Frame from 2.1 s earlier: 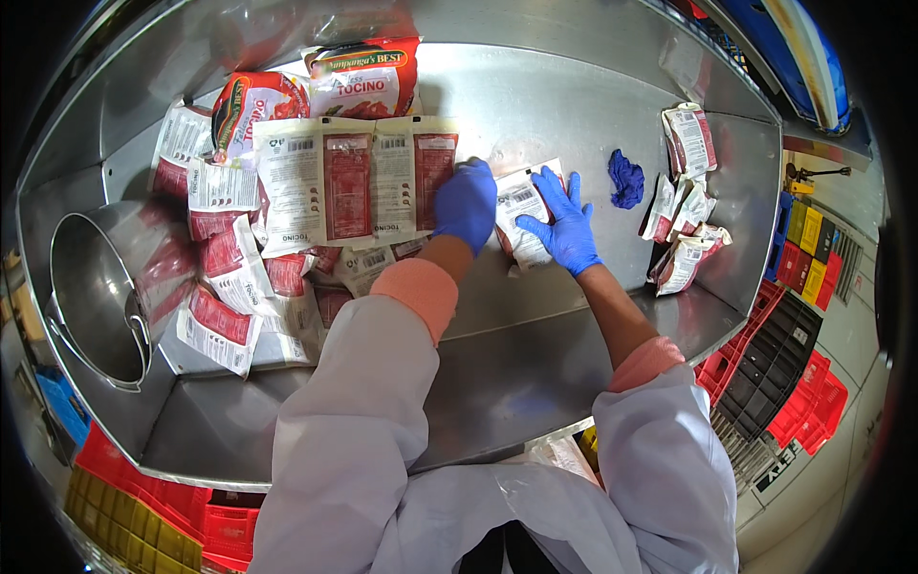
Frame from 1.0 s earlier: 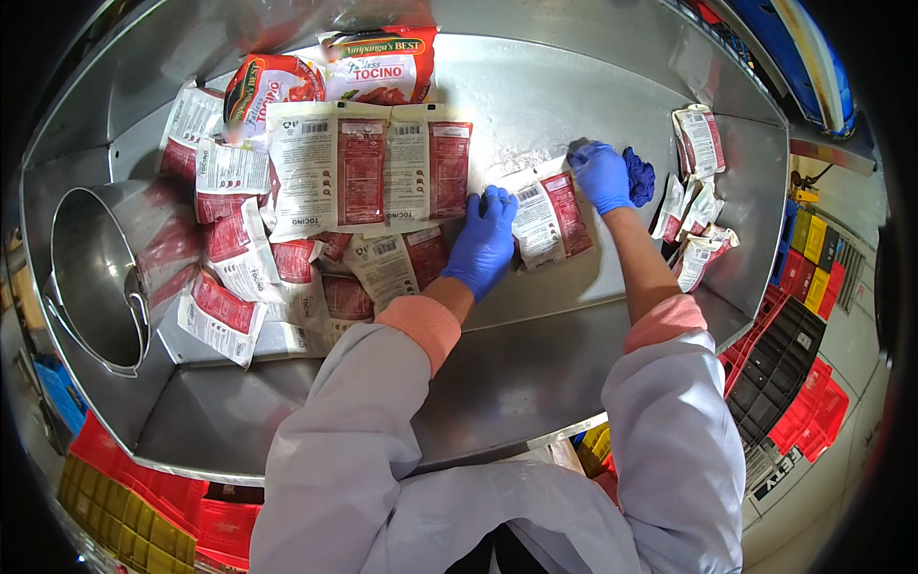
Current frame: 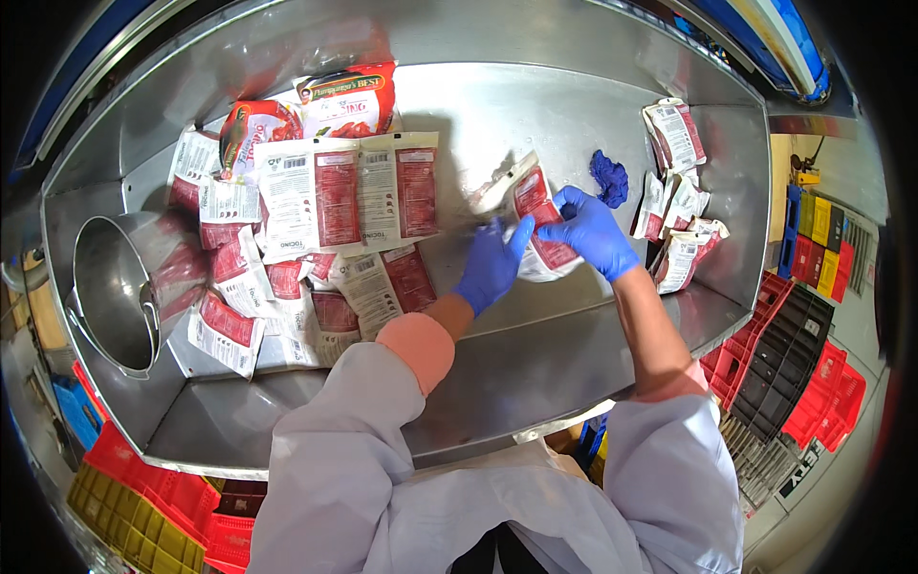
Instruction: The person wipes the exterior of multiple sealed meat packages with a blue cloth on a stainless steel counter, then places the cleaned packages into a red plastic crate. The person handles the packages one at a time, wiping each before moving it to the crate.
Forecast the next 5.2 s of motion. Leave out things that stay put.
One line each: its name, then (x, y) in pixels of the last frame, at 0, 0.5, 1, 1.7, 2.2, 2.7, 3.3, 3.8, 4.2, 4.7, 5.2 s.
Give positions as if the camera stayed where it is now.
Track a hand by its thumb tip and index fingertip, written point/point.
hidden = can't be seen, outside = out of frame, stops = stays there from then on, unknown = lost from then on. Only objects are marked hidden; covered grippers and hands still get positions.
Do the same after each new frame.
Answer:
red and white tocino package: (534, 218) (521, 218) (520, 235) (526, 236) (527, 235) (527, 236) (529, 234) (527, 237) (523, 237) (532, 233) (527, 241)
dark blue cloth: (610, 179) (610, 179) (610, 179) (610, 179) (610, 179) (610, 179) (610, 179) (610, 179) (610, 179) (608, 185) (537, 190)
left hand: (520, 229)/(503, 222) (484, 230)/(484, 207) (495, 240)/(483, 206) (493, 241)/(484, 208) (492, 242)/(482, 209) (494, 245)/(484, 214) (496, 243)/(486, 208) (495, 247)/(487, 214) (496, 248)/(487, 213) (498, 247)/(489, 211) (496, 249)/(482, 223)
right hand: (540, 237)/(551, 220) (503, 238)/(502, 233) (501, 186)/(501, 183) (512, 181)/(516, 183) (512, 182)/(514, 183) (516, 188)/(516, 184) (530, 190)/(534, 190) (519, 193)/(517, 189) (524, 197)/(525, 196) (600, 179)/(604, 169) (514, 197)/(515, 194)

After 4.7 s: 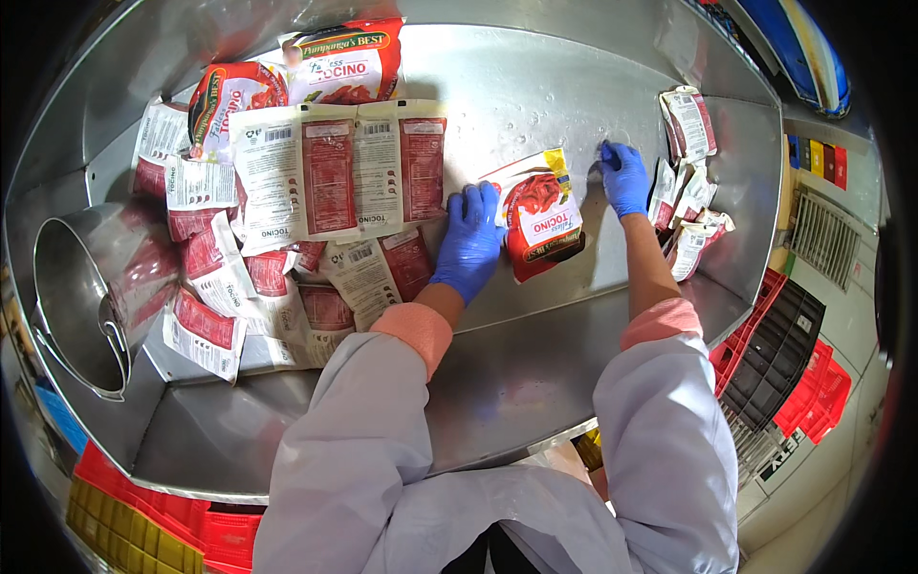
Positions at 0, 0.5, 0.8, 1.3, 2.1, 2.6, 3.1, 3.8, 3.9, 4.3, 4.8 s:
red and white tocino package: (538, 215) (531, 223) (525, 224) (527, 226) (526, 231) (527, 232) (521, 236) (524, 182) (507, 176) (505, 183) (493, 187)
dark blue cloth: (617, 166) (548, 170) (532, 184) (544, 177) (539, 177) (527, 183) (520, 195) (535, 255) (550, 264) (597, 181) (567, 184)
left hand: (499, 230)/(491, 191) (497, 232)/(481, 203) (496, 229)/(487, 202) (497, 234)/(489, 207) (492, 238)/(488, 207) (490, 241)/(489, 212) (489, 243)/(486, 216) (533, 225)/(529, 179) (519, 214)/(531, 176) (547, 204)/(542, 158) (546, 199)/(530, 150)
right hand: (606, 159)/(609, 148) (518, 176)/(518, 172) (504, 182)/(508, 177) (516, 175)/(517, 171) (520, 186)/(520, 185) (513, 191)/(513, 191) (513, 194)/(515, 188) (535, 217)/(530, 218) (533, 218)/(532, 219) (578, 182)/(576, 162) (546, 177)/(546, 177)

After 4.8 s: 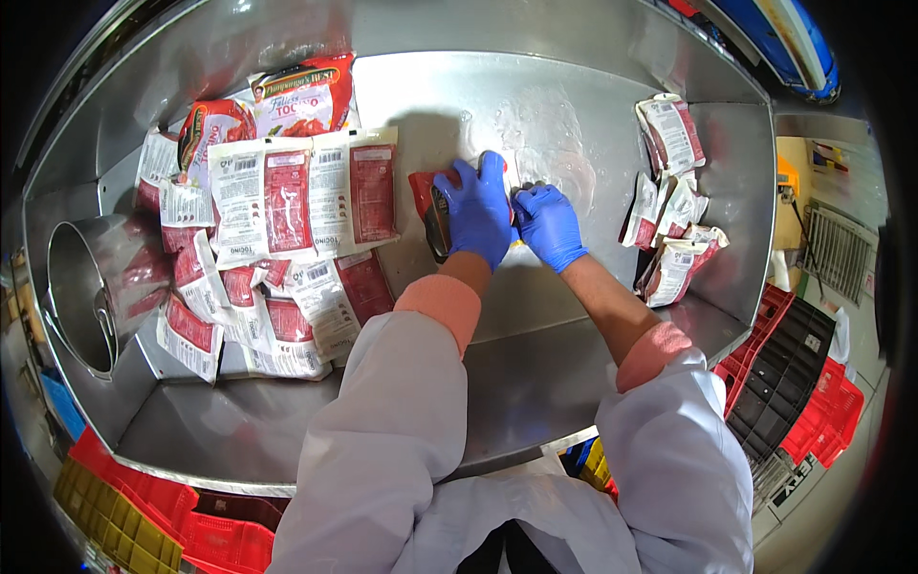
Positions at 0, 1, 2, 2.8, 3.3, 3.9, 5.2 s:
dark blue cloth: (534, 205) hidden hidden (571, 248) hidden hidden (528, 155)
left hand: (518, 222)/(498, 172) (516, 230)/(502, 179) (517, 232)/(500, 181) (521, 236)/(505, 174) (508, 237)/(497, 170) (515, 232)/(498, 168) (515, 239)/(505, 179)
right hand: (518, 199)/(519, 199) (516, 197)/(518, 194) (516, 204)/(518, 203) (567, 254)/(562, 245) (514, 195)/(511, 191) (511, 186)/(513, 183) (518, 165)/(517, 160)

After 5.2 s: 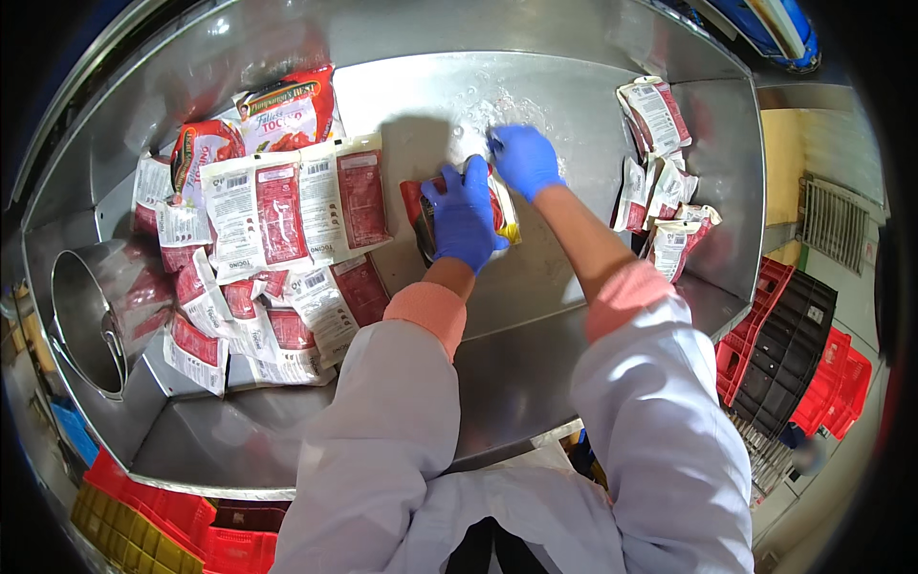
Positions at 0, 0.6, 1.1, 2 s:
red and white tocino package: (462, 212) (460, 215) (455, 213) (581, 293)
dark blue cloth: (505, 148) (546, 218) (572, 269) (651, 363)
left hand: (501, 232)/(484, 174) (498, 239)/(480, 176) (484, 230)/(452, 168) (563, 225)/(555, 188)
right hand: (496, 158)/(495, 154) (488, 170)/(488, 168) (545, 265)/(550, 246) (663, 276)/(647, 253)

